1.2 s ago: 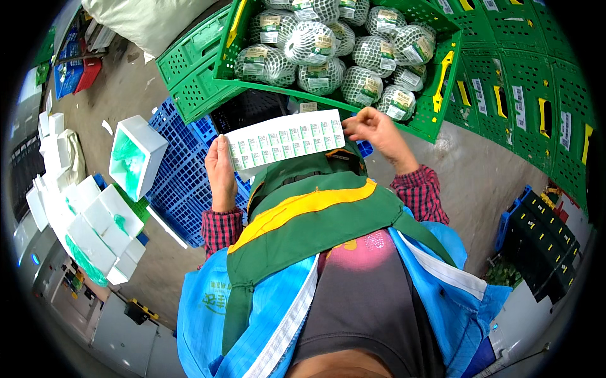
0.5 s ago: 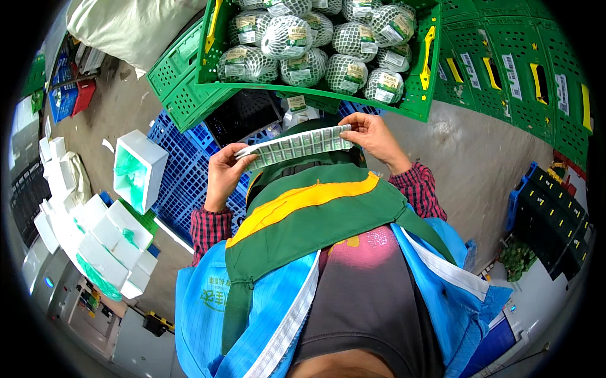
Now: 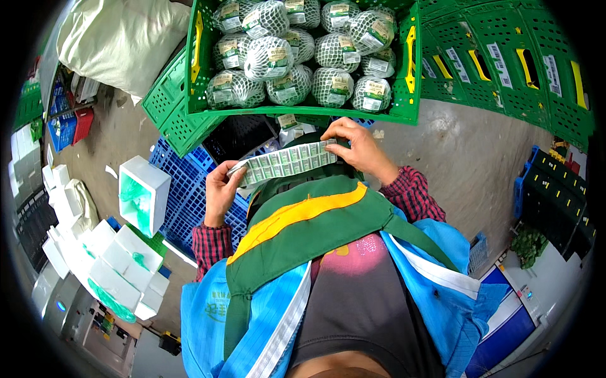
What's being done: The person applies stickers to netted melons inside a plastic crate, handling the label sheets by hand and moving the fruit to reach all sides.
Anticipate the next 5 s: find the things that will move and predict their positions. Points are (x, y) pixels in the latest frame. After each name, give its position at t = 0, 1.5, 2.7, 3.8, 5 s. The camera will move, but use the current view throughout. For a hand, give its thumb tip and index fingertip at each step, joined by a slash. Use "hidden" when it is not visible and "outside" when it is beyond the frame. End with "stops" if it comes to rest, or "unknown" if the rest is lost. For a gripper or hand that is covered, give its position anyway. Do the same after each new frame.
white sticker label sheet: (286, 162) (277, 148) (281, 147) (300, 155) (309, 142)
melon in white foam net: (372, 31) (372, 31) (372, 31) (319, 73) (314, 83)
left hand: (243, 169)/(244, 166) (237, 153)/(241, 157) (241, 153)/(245, 158) (256, 156)/(258, 159) (258, 143)/(260, 146)
right hand: (329, 147)/(329, 141) (346, 84)/(352, 84) (381, 98)/(390, 95) (322, 88)/(333, 47) (335, 127)/(331, 121)

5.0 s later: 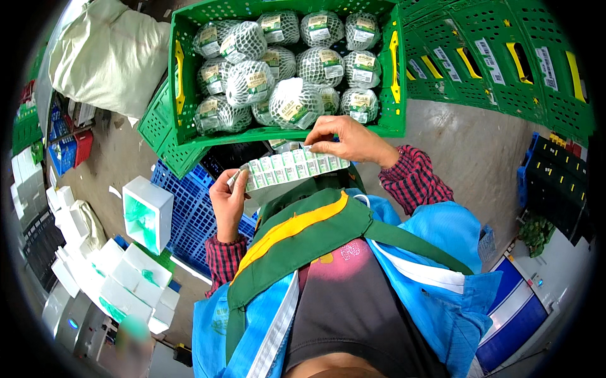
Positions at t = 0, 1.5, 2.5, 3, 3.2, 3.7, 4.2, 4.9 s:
white sticker label sheet: (292, 167) (284, 159) (284, 157) (300, 154) (299, 153) (297, 152) (296, 152) (275, 177)
left hand: (244, 172)/(247, 174) (241, 168)/(244, 171) (252, 155)/(254, 159) (255, 154)/(259, 158) (255, 156)/(259, 159) (253, 157)/(257, 160) (252, 158)/(256, 163) (251, 175)/(253, 177)
right hand: (315, 152)/(311, 145) (320, 26)/(326, 28) (303, 145)/(302, 139) (366, 67)/(379, 66) (364, 69)/(374, 64) (371, 33)/(373, 38) (363, 34)/(372, 31) (288, 160)/(289, 155)

